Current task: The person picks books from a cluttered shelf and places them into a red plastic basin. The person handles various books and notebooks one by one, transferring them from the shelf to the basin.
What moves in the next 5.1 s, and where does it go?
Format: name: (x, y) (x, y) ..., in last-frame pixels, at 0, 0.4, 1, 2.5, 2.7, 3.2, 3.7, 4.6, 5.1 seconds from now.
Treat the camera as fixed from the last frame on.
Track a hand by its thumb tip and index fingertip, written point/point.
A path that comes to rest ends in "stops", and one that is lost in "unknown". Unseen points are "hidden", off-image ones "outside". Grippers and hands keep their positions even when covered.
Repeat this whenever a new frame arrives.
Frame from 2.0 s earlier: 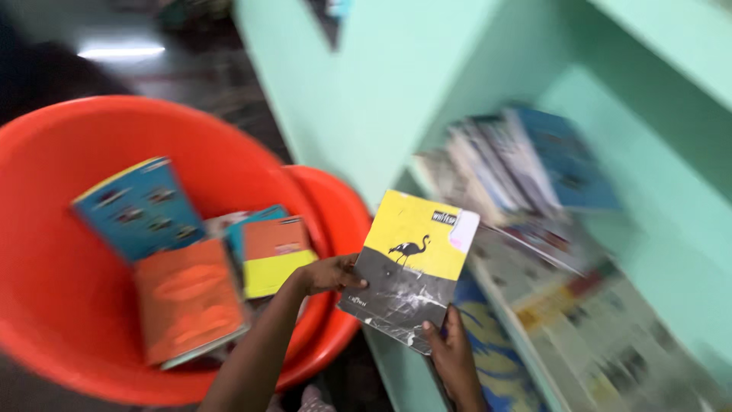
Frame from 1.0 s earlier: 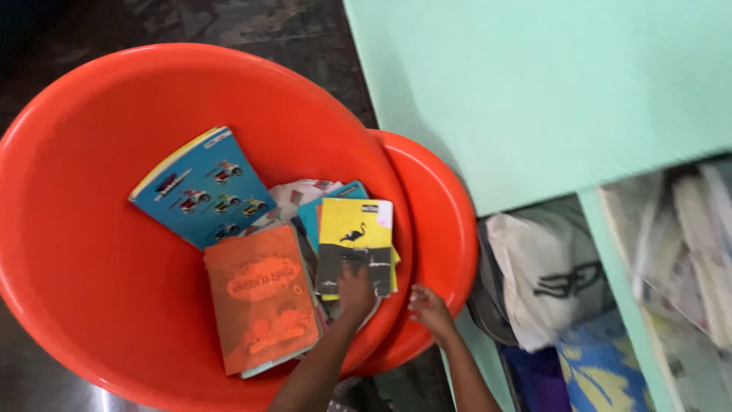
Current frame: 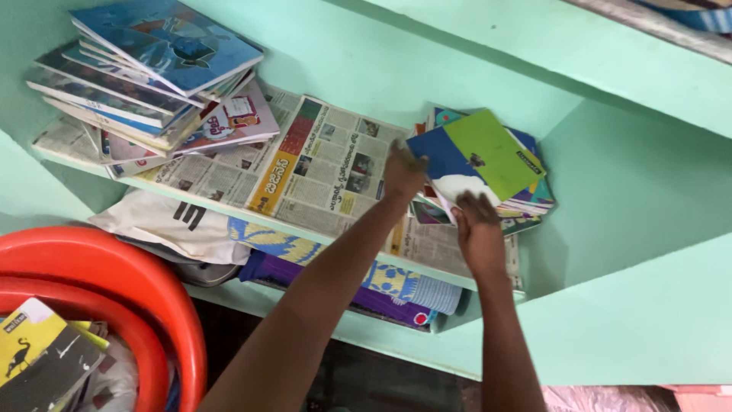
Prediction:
green, blue and white notebook: (475, 164) (445, 171) (169, 227) (33, 367) (33, 367) (33, 367) (33, 367) (33, 367) hidden
white school notebook with multicolored border: (531, 183) (531, 183) (531, 183) (531, 183) (531, 183) (477, 150) (456, 181) (103, 316) (63, 351)
left hand: (426, 154)/(396, 135) (398, 169)/(397, 163) (120, 272)/(126, 255) (265, 286)/(269, 257) (364, 222)/(375, 199) (431, 184)/(440, 170) (439, 245)/(444, 228) (106, 346)/(113, 338) (102, 379)/(74, 374)
right hand: (458, 212)/(458, 198) (479, 232)/(488, 217) (219, 273)/(220, 249) (283, 269)/(278, 256) (434, 202)/(443, 180) (470, 202)/(472, 191) (465, 218)/(487, 198) (160, 300)/(161, 268) (138, 327)/(127, 315)

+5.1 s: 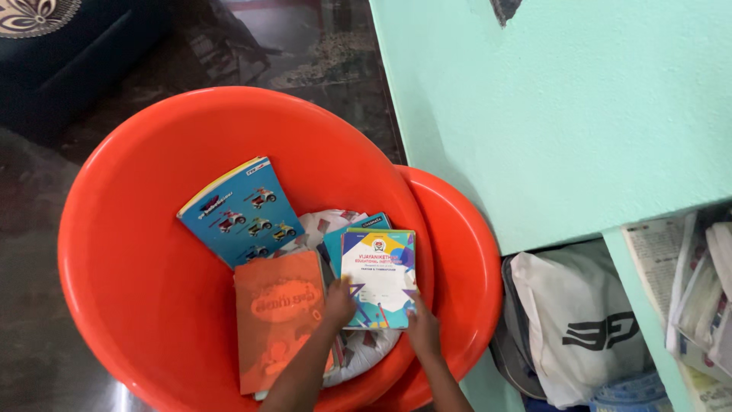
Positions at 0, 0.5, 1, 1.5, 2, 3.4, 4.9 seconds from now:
white school notebook with multicolored border: outside outside outside outside outside outside (397, 306)
left hand: (353, 297)/(349, 271) (351, 313)/(358, 295) outside outside outside outside (355, 305)/(349, 303)
right hand: (409, 310)/(413, 293) (427, 351)/(431, 338) outside outside outside outside (407, 353)/(420, 337)

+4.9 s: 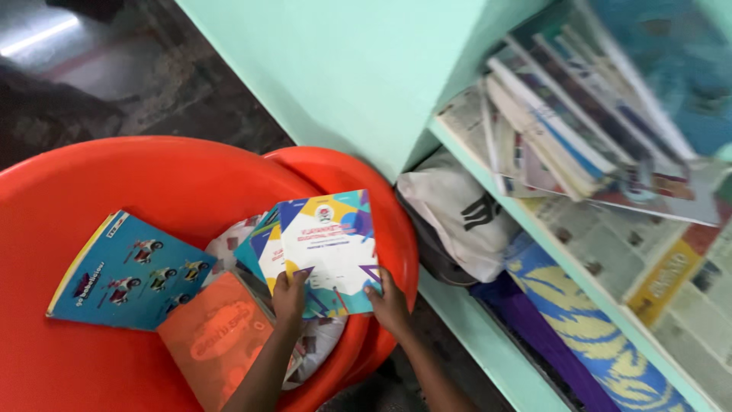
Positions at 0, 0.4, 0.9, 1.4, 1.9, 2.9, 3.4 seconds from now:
white school notebook with multicolored border: (329, 254) (304, 261) (296, 247) stops
red and yellow notebook: outside outside outside outside outside (633, 319) (336, 262)
left hand: (303, 274)/(300, 275) (305, 287)/(275, 274) (376, 294)/(373, 281) outside outside (497, 315)/(508, 293) (323, 297)/(317, 292)
right hand: (366, 288)/(373, 269) (347, 298)/(352, 275) (410, 305)/(415, 289) outside outside (619, 356)/(654, 335) (379, 268)/(385, 248)

